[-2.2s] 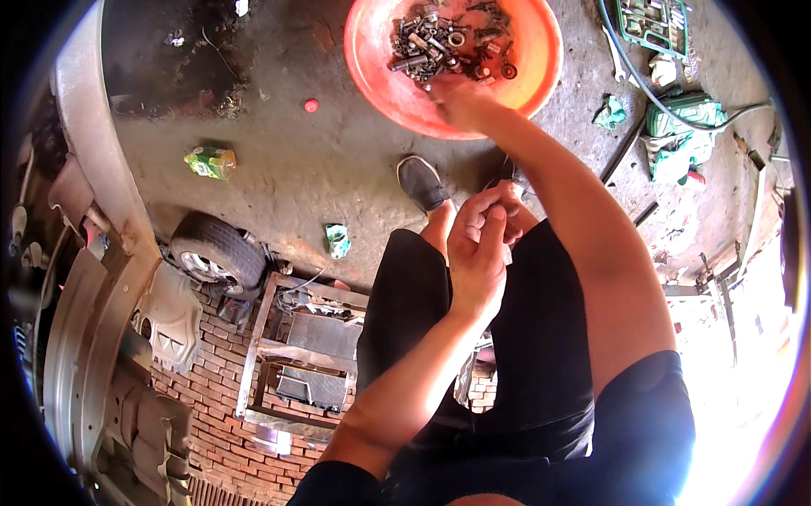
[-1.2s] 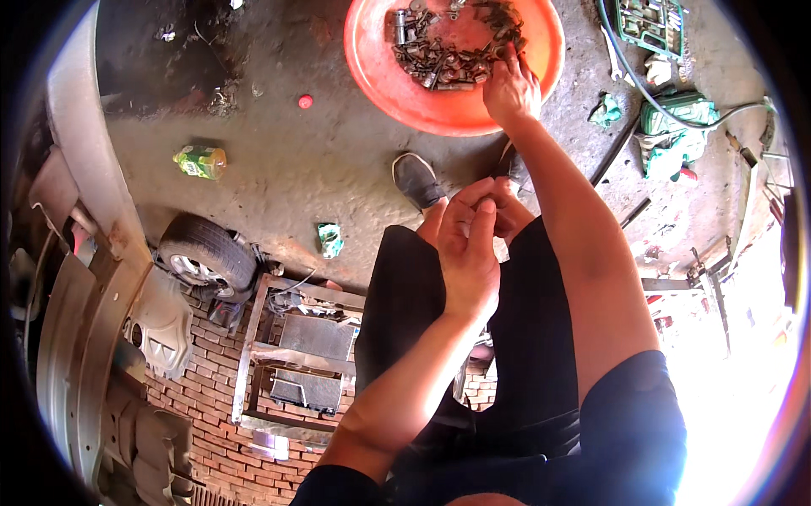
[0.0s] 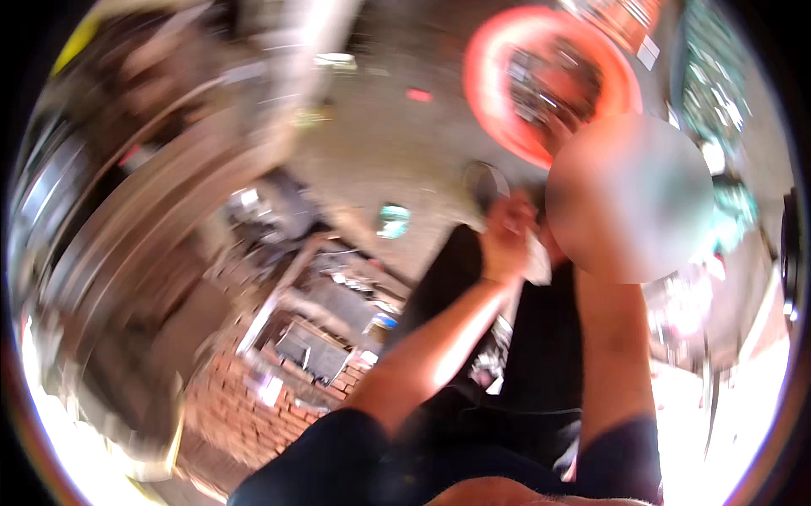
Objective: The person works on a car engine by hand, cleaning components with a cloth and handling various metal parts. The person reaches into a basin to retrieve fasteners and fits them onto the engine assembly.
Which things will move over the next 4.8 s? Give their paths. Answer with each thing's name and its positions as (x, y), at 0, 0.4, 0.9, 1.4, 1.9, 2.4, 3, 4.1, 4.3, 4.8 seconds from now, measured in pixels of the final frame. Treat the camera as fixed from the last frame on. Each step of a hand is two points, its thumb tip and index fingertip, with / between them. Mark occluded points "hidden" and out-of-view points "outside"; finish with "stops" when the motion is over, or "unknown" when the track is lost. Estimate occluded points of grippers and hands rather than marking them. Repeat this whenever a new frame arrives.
left hand: (510, 212)/(512, 201) (399, 504)/(395, 505) (75, 406)/(64, 399) (78, 405)/(71, 399) (78, 401)/(73, 390) unknown
right hand: (531, 112)/(526, 104) (439, 490)/(418, 492) unknown

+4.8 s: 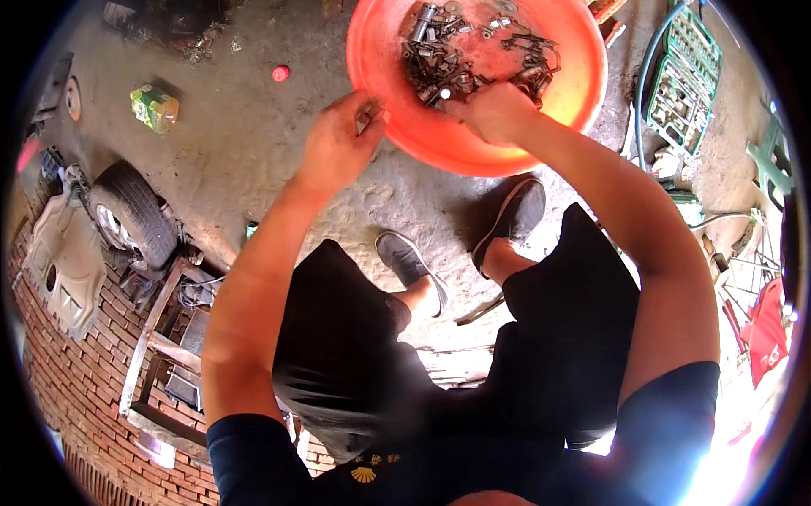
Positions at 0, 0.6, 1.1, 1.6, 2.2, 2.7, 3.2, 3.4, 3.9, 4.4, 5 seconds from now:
small bunch of steel bolts: (366, 116) hidden hidden hidden hidden (333, 80) (343, 68) (337, 77) (310, 71) (318, 72) (321, 79)
left hand: (378, 111)/(374, 100) (292, 66)/(288, 53) (257, 137)/(270, 100) (275, 119)/(283, 93) (337, 100)/(355, 91) (303, 58)/(347, 46) (296, 58)/(352, 46) (329, 70)/(349, 53) (303, 66)/(316, 49) (310, 66)/(325, 51) (307, 67)/(326, 60)
right hand: (471, 112)/(452, 104) (471, 95)/(451, 90) (446, 72)/(430, 54) (483, 35)/(487, 23) (402, 95)/(390, 78) (362, 48)/(365, 33) (363, 49)/(358, 38) outside (437, 57)/(412, 24) (443, 100)/(432, 91) (456, 2)/outside

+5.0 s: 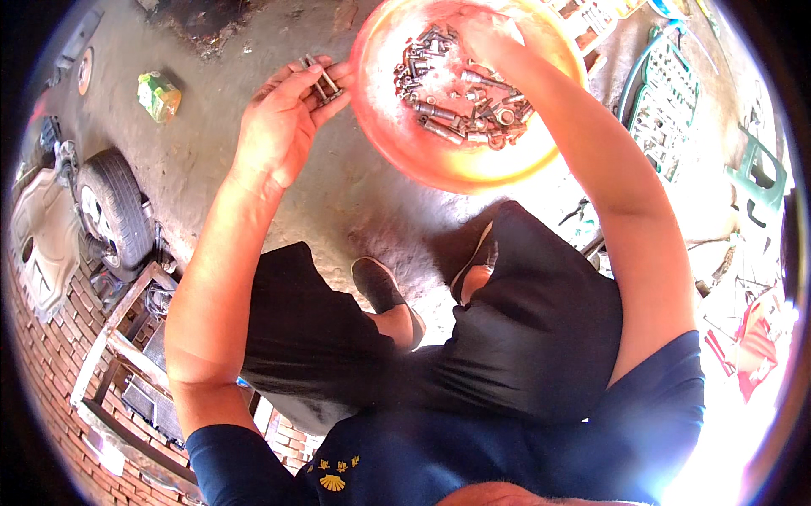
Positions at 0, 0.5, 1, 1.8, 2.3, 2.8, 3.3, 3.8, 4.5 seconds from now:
small bunch of steel bolts: (322, 80) (331, 79) (335, 59) (326, 54) (341, 56) (322, 64) (338, 57) (336, 60) (357, 68)
left hand: (311, 65)/(329, 63) (320, 56)/(341, 58) (315, 36)/(349, 32) (327, 41)/(335, 32) (342, 45)/(355, 37) (323, 52)/(335, 43) (344, 47)/(355, 38) (339, 50)/(350, 40) (360, 60)/(371, 53)
right hand: (448, 37)/(448, 30) (440, 29)/(443, 19) (350, 44)/(358, 32) (453, 83)/(452, 74) (469, 99)/(479, 84) (460, 105)/(464, 86) (460, 165)/(468, 148) (452, 146)/(452, 119) (507, 89)/(504, 79)

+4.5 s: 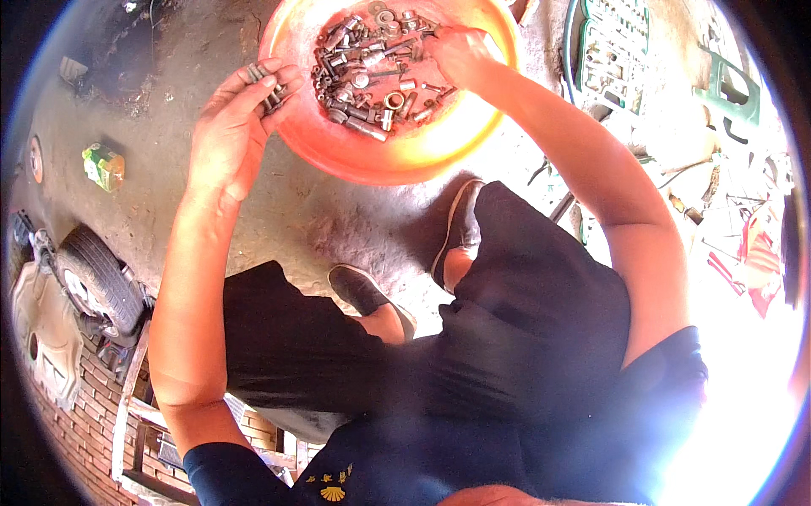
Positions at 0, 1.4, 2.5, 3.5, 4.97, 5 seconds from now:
small bunch of steel bolts: (266, 86) (339, 56) hidden (218, 114) (244, 99) (243, 100)
long steel bolt: hidden (341, 26) hidden (189, 81) (229, 59) (227, 60)
left hand: (265, 77)/(277, 66) (332, 57)/(336, 44) (209, 16)/(233, 6) (204, 87)/(228, 67) (241, 73)/(258, 58) (241, 74)/(258, 59)
right hand: (443, 59)/(438, 49) (344, 17)/(335, 27) outside (329, 99)/(319, 91) (365, 138)/(357, 128) (366, 142)/(358, 133)

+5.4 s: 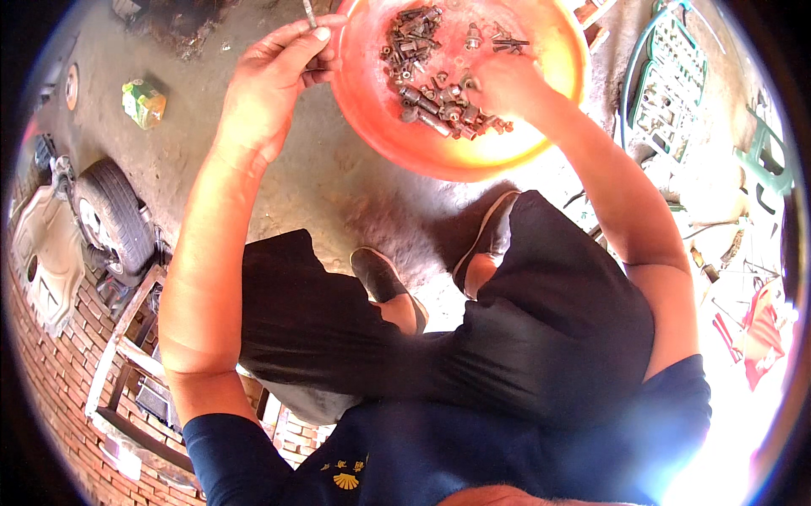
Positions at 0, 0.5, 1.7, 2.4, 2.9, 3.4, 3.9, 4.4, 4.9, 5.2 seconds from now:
long steel bolt: (309, 14) (381, 27) hidden hidden hidden hidden hidden hidden hidden hidden
left hand: (321, 31)/(340, 20) (394, 45)/(407, 56) unknown
right hand: (470, 90)/(486, 87) (418, 68)/(424, 30) unknown

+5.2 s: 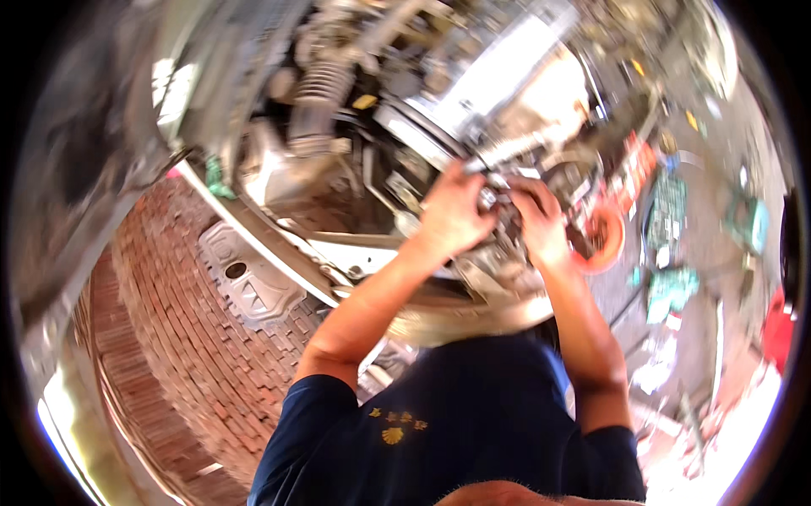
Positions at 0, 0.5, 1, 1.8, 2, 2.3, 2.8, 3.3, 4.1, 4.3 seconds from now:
gray curved hose with metal pipe fitting: (513, 148) hidden hidden (520, 137) (521, 139) (522, 139) (522, 136) (530, 136) stops
left hand: (494, 206)/(483, 182) (507, 204)/(497, 187) (507, 185)/(511, 162) (500, 207)/(497, 176) (501, 207)/(498, 176) (500, 205)/(499, 176) (502, 201)/(500, 177) (509, 198)/(500, 173) stops
right hand: (515, 196)/(510, 184) (409, 116)/(411, 100) (247, 108)/(251, 92) (503, 196)/(504, 179) (501, 199)/(497, 185) (500, 200)/(499, 187) (499, 196)/(516, 192) (505, 193)/(515, 185) (508, 194)/(522, 194) (514, 200)/(523, 197)

